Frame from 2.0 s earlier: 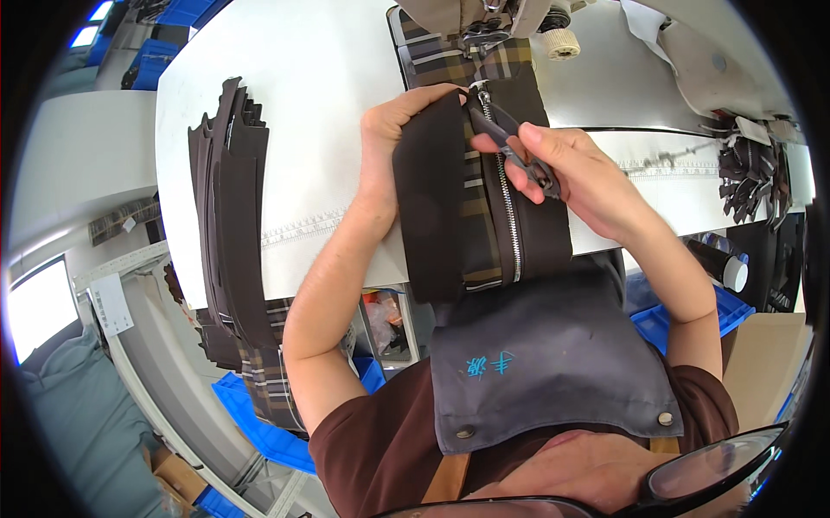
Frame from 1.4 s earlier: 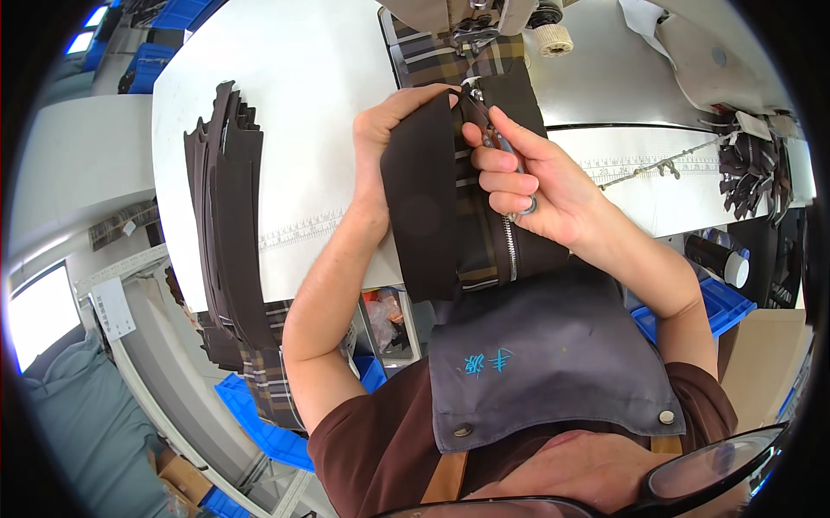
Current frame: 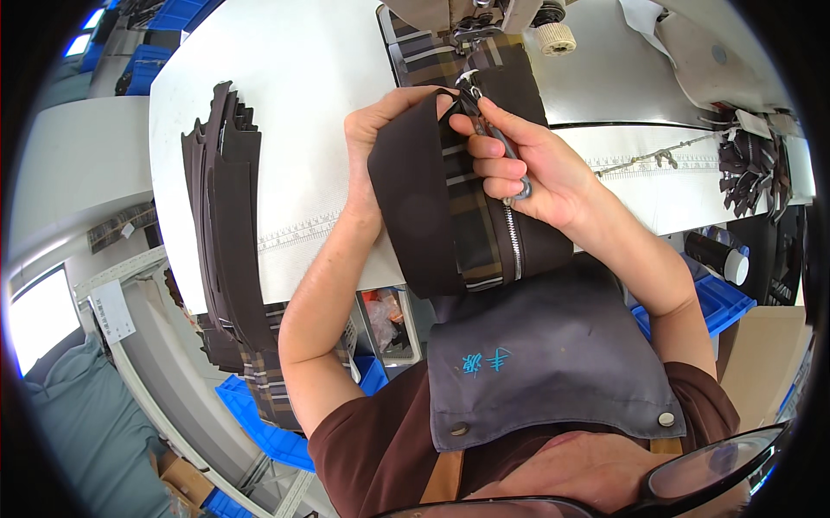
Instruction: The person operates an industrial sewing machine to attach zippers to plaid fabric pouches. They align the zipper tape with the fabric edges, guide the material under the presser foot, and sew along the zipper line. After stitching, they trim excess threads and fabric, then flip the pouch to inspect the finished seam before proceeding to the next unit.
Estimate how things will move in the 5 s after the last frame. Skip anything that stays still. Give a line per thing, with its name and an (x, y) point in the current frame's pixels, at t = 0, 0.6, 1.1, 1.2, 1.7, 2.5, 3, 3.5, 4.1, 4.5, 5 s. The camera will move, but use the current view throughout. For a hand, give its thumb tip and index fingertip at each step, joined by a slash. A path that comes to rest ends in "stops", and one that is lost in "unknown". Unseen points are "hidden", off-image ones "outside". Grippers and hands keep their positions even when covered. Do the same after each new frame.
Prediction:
metal thread snips: (493, 137) (617, 90) (646, 90) stops
dark brown fabric strip: (410, 197) (356, 200) (282, 188) (299, 179) stops
plaid pouch panel with zipper: (480, 162) (494, 161) (493, 159) (497, 156) (497, 156) (497, 156) (497, 156) (522, 162) (521, 176) (539, 268) (558, 291)
left hand: (445, 102)/(450, 98) (403, 86)/(422, 87) (227, 106)/(228, 74) (216, 107)/(223, 71) (476, 67)/(462, 13) (453, 36)/(469, 19) (477, 61)/(491, 36) (487, 123)/(523, 108) (510, 191)/(456, 107) (521, 237)/(531, 222) (530, 285)/(546, 297)
right hand: (487, 100)/(456, 123) (602, 86)/(600, 62) (486, 76)/(477, 67) (489, 72)/(484, 66) (488, 60)/(484, 63) (532, 70)/(531, 74) (571, 79)/(570, 85) (583, 96)/(581, 98) (561, 102)/(561, 92) (576, 296)/(580, 298) (578, 361)/(581, 344)

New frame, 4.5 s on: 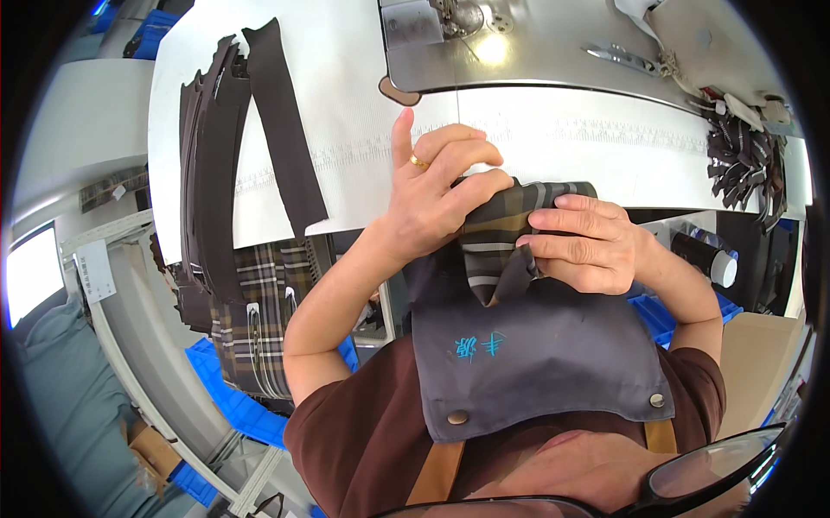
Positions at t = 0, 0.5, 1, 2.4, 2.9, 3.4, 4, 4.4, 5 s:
plaid pouch panel with zipper: (512, 227) (531, 251) (520, 255) (534, 267) (539, 265) (521, 265) (513, 203) (480, 147) (428, 135)
left hand: (494, 189)/(503, 172) (500, 239)/(515, 246) (493, 266)/(504, 281) (519, 316)/(548, 311) (520, 317)/(549, 307) (509, 266)/(537, 250) (492, 159)/(505, 99) (453, 130)/(459, 91) (356, 113)/(373, 93)
right hand: (550, 259)/(554, 260) (550, 328)/(554, 308) (537, 247)/(533, 238) (474, 36)/(477, 29) (469, 138)/(441, 126) (554, 92)/(545, 108) (550, 224)/(553, 209) (601, 106)/(595, 80) (573, 99)/(567, 97)

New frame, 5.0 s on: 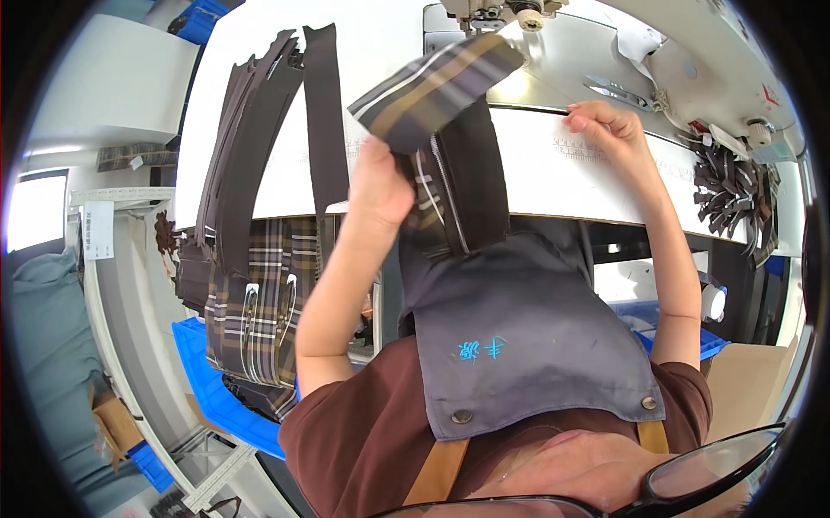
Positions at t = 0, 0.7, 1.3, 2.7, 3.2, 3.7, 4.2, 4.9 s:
plaid pouch panel with zipper: (447, 142) (432, 143) (411, 140) (432, 129) (467, 124) (476, 113) (477, 123) (484, 122)
left hand: (391, 113)/(407, 100) (361, 78)/(366, 63) (376, 79)/(371, 58) (430, 49)/(425, 41) (474, 21)/(481, 6) (432, 42)/(432, 31) (445, 110)/(457, 81) (461, 84)/(471, 64)
right hand: (573, 124)/(569, 123) (482, 165)/(502, 170) (489, 85)/(481, 73) (486, 152)/(457, 133) (521, 140)/(492, 117) (541, 119)/(523, 101) (503, 130)/(487, 115) (507, 93)/(501, 81)

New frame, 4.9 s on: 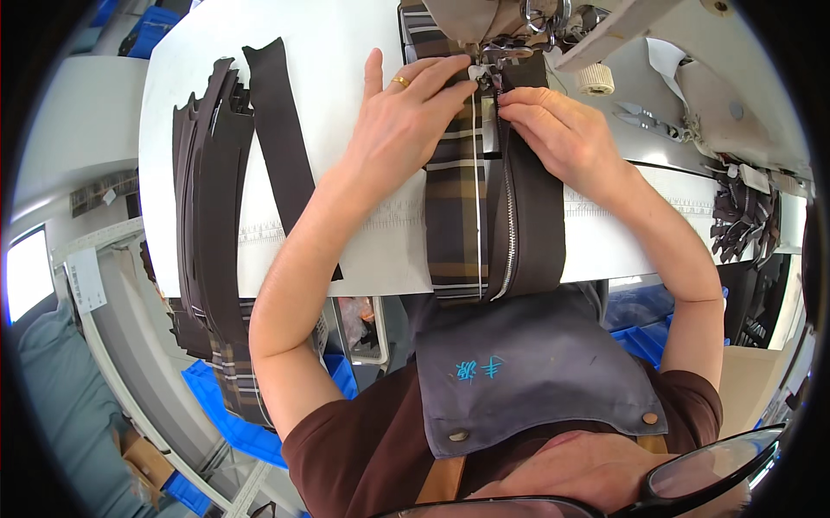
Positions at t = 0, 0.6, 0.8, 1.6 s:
left hand: (458, 108)/(469, 80) (468, 119)/(476, 89) (470, 116)/(479, 86) (476, 121)/(479, 92)

